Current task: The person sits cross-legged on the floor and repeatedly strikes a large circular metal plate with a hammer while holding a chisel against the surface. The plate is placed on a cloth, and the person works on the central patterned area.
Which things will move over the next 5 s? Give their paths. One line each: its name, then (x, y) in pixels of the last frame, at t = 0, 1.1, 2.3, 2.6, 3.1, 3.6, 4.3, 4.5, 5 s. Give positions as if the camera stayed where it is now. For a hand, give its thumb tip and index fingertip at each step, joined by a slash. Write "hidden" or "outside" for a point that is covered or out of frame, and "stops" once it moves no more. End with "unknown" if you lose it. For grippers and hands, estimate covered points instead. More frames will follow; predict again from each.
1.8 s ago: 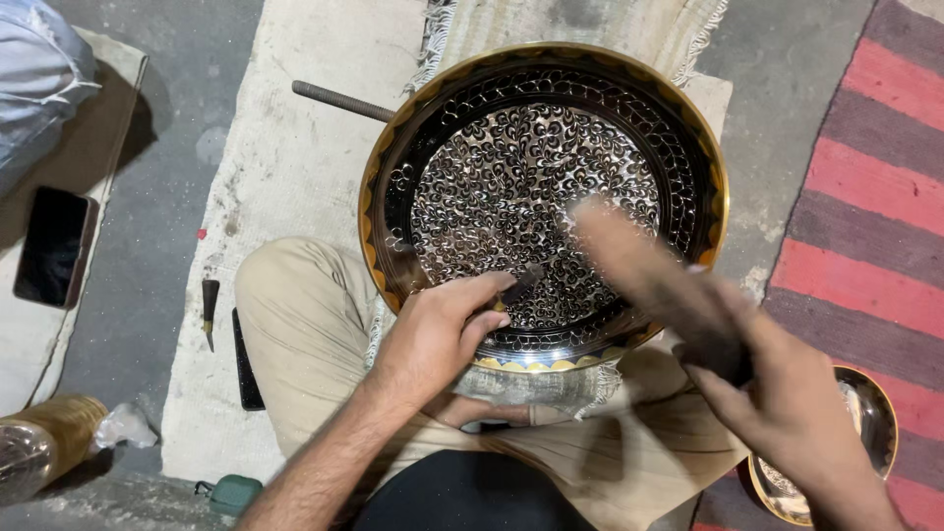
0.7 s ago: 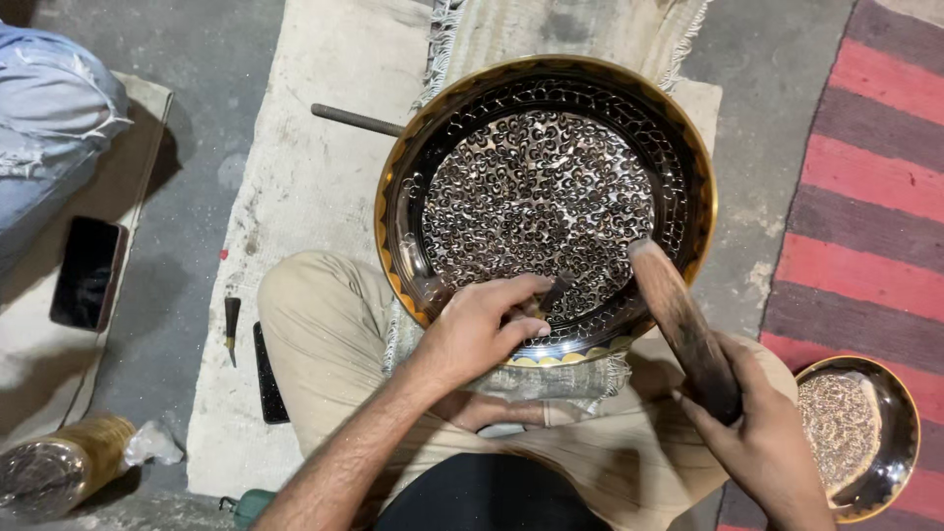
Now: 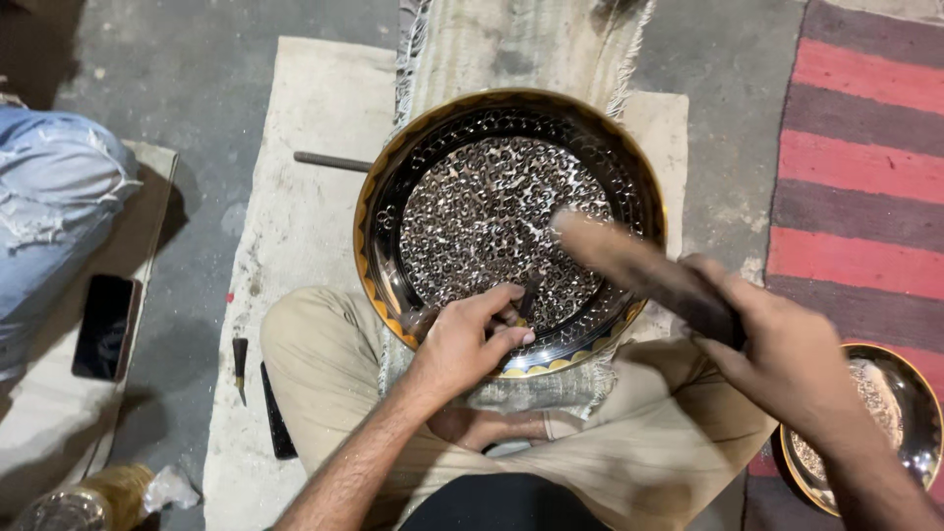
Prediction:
wooden mallet stick: (656, 280) (663, 386) (664, 293) (637, 331) (627, 445) (654, 440) (674, 317) (684, 337) (676, 456)
small dark engraving chisel: (522, 301) (551, 343) (515, 306) (538, 324) (550, 370) (540, 346) (527, 311) (532, 327) (547, 369)
left hand: (528, 336)/(522, 294) (531, 363)/(554, 330) (517, 341)/(516, 301) (525, 354)/(536, 316) (522, 380)/(552, 361) (524, 367)/(548, 339) (516, 345)/(521, 314) (518, 352)/(533, 317) (514, 379)/(545, 362)
right hand: (689, 335)/(700, 260) (662, 433)/(697, 375) (657, 374)/(685, 286) (671, 394)/(677, 316) (616, 484)/(658, 430) (637, 489)/(685, 436) (667, 395)/(706, 315) (665, 413)/(700, 341) (633, 482)/(704, 442)

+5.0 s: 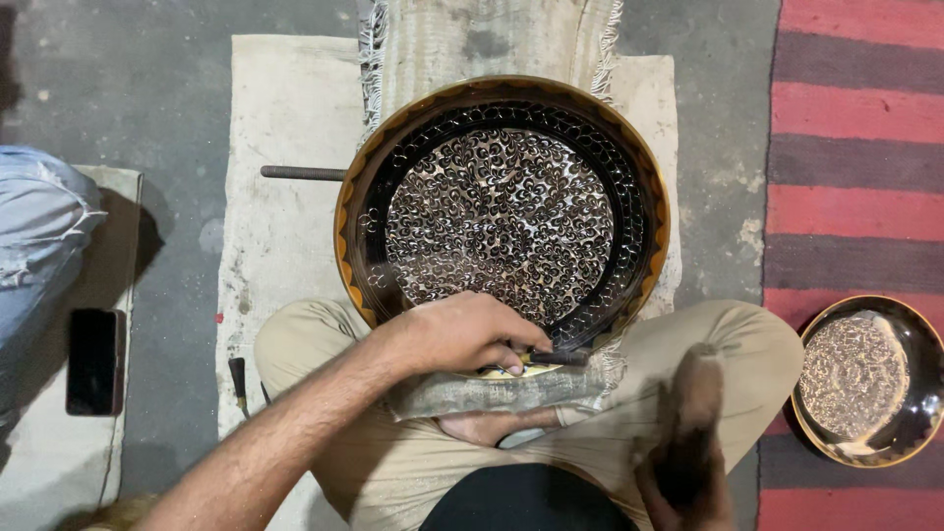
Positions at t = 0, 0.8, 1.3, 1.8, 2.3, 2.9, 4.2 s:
wooden mallet stick: (690, 428) (630, 354) (595, 223) (604, 220) (665, 266) (670, 296) (658, 403)
small dark engraving chisel: (553, 358) (532, 318) (483, 294) (429, 288) (520, 300) (537, 303) (554, 334)
left hand: (520, 372)/(550, 352) (515, 347)/(526, 313) (490, 327)/(479, 298) (460, 316)/(444, 295) (527, 336)/(521, 295) (533, 335)/(539, 293) (536, 358)/(561, 327)
right hand: (650, 458)/(716, 411) (656, 411)/(669, 343) (634, 302)/(614, 192) (634, 290)/(643, 194) (677, 338)/(705, 251) (686, 371)/(701, 286) (651, 462)/(691, 400)

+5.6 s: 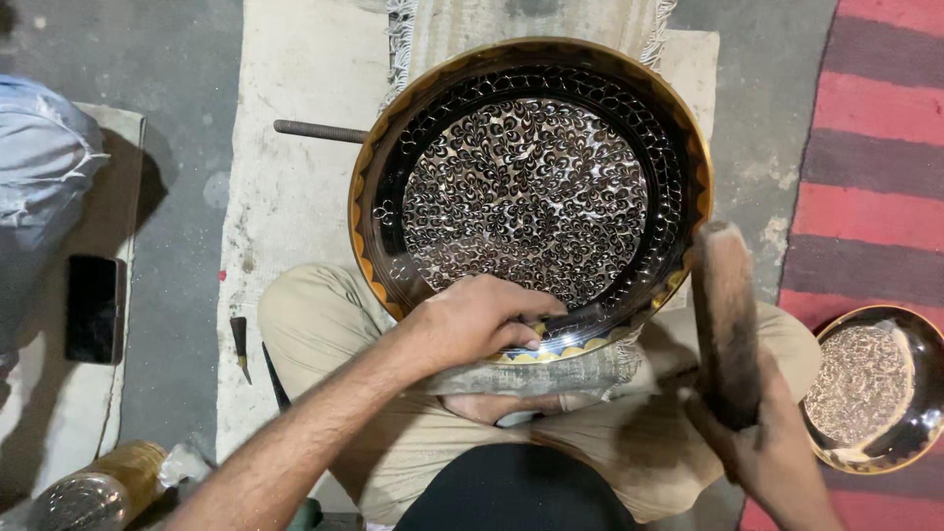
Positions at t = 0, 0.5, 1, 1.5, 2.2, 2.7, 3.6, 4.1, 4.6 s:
wooden mallet stick: (727, 327) (684, 433) (719, 383) (679, 293) (779, 156) (706, 340) (690, 400) (710, 421) (665, 420)
small dark engraving chisel: (561, 320) (568, 349) (562, 322) (530, 286) (504, 265) (582, 306) (596, 331) (589, 342) (576, 341)
left hand: (542, 342)/(568, 310) (531, 360)/(566, 346) (534, 339)/(562, 313) (519, 318)/(527, 280) (512, 310)/(501, 264) (565, 331)/(589, 298) (563, 348)/(595, 328) (554, 355)/(588, 335) (542, 352)/(578, 337)
right hand: (686, 399)/(720, 342) (642, 460)/(708, 415) (648, 423)/(697, 384) (685, 369)/(719, 280) (699, 252)/(781, 177) (677, 404)/(728, 357) (663, 447)/(714, 400) (648, 443)/(701, 416) (636, 449)/(681, 413)

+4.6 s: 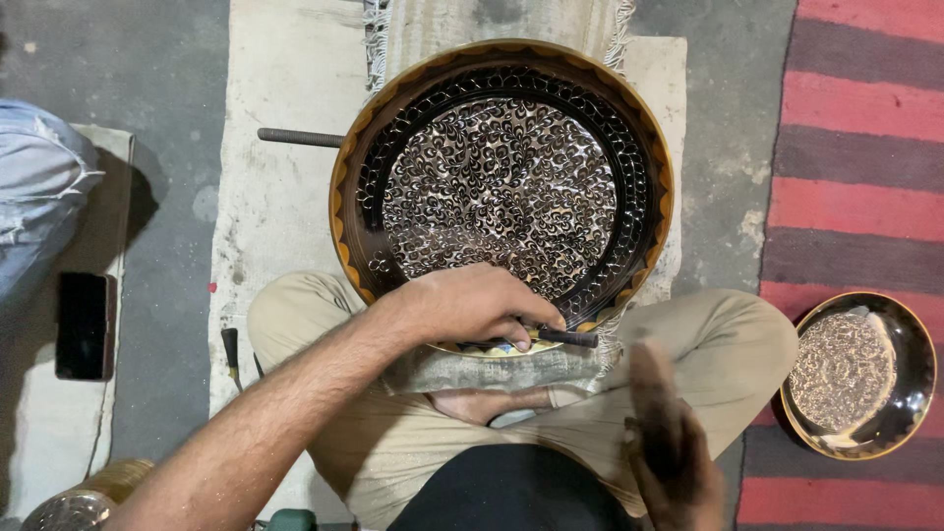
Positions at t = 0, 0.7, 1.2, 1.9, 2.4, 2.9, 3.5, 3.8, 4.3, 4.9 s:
wooden mallet stick: (656, 413) (626, 400) (688, 396) (621, 286) (567, 223) (594, 232) (650, 269) (635, 267) (629, 179) (586, 226)
small dark engraving chisel: (563, 336) (552, 338) (544, 325) (473, 291) (471, 293) (484, 286) (555, 285) (556, 289) (525, 265) (479, 293)
left hand: (530, 349)/(565, 333) (520, 349)/(552, 335) (513, 341)/(538, 320) (503, 303)/(476, 291) (506, 303)/(472, 290) (516, 296)/(489, 288) (544, 315)/(555, 271) (546, 314)/(556, 274) (529, 301)/(519, 260) (509, 303)/(482, 297)
right hand: (629, 444)/(671, 405) (612, 445)/(650, 398) (628, 422)/(674, 393) (687, 338)/(662, 263) (657, 256)/(586, 167) (704, 231)/(623, 179) (681, 334)/(695, 261) (678, 330)/(676, 248) (674, 258)/(667, 157) (687, 218)/(602, 169)

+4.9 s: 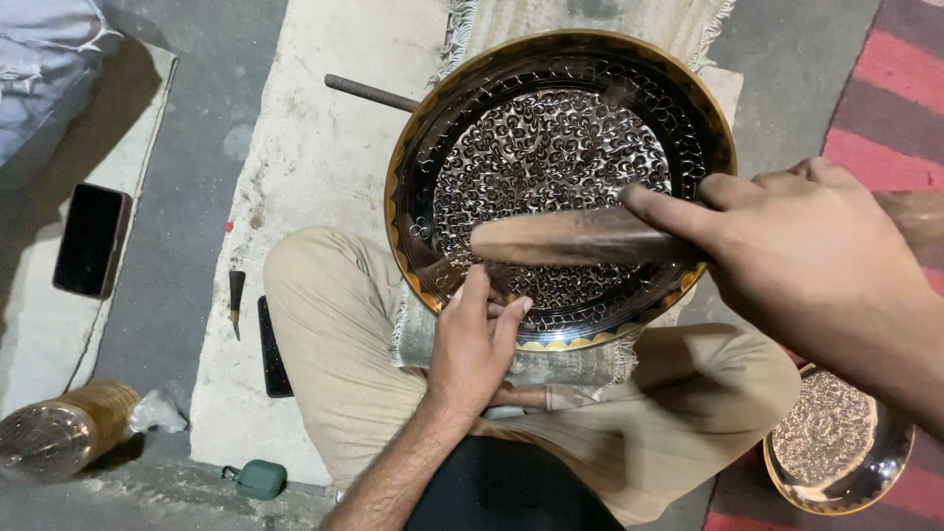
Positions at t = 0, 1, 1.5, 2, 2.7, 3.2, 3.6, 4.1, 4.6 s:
wooden mallet stick: (619, 237) (605, 216) (652, 257) (664, 291) (634, 245) (620, 212) (607, 239) (649, 278) (724, 290)
small dark engraving chisel: (497, 283) (509, 276) (557, 287) (561, 287) (502, 277) (484, 283) (492, 289) (546, 281) (557, 286)
left hand: (525, 299)/(499, 287) (532, 298)/(505, 284) (547, 313)/(559, 269) (547, 313)/(565, 271) (523, 300)/(503, 276) (509, 301)/(490, 289) (516, 301)/(490, 299) (539, 311)/(550, 263) (538, 310)/(559, 268)
right hand: (722, 248)/(648, 184) (694, 251)/(640, 176) (714, 309)/(712, 238) (700, 358)/(710, 270) (747, 276)/(678, 204) (736, 238)/(653, 169) (732, 252)/(650, 186) (701, 338)/(699, 259) (688, 359)/(738, 289)

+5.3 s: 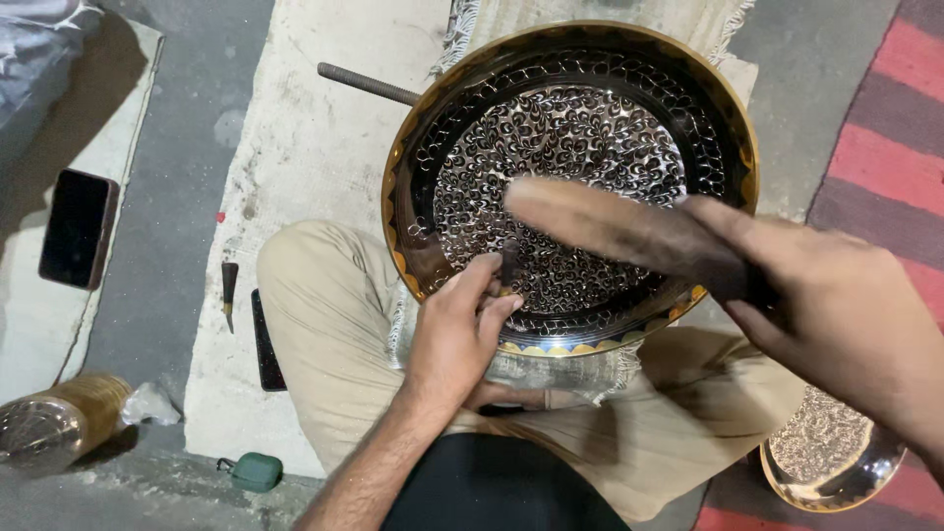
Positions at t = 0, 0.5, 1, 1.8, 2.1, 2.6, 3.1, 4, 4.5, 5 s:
wooden mallet stick: (649, 240) (641, 167) (684, 268) (691, 326) (696, 250) (643, 271) (688, 294) (744, 374) (700, 420) (754, 400)
small dark engraving chisel: (507, 268) (486, 276) (561, 299) (561, 293) (523, 267) (484, 263) (567, 281) (599, 325) (599, 343) (596, 320)
left hand: (516, 297)/(500, 259) (509, 295)/(486, 269) (534, 322)/(551, 284) (538, 314)/(558, 276) (518, 295)/(515, 257) (508, 296)/(492, 268) (565, 318)/(562, 272) (570, 341)/(600, 314) (564, 351)/(597, 343) (564, 337)/(593, 314)
right hand: (726, 300)/(693, 198) (691, 262)/(686, 144) (734, 344)/(740, 247) (691, 393)/(732, 318) (706, 326)/(740, 227) (714, 354)/(710, 246) (695, 369)/(732, 298) (705, 424)/(753, 374) (675, 458)/(735, 415) (671, 425)/(730, 405)

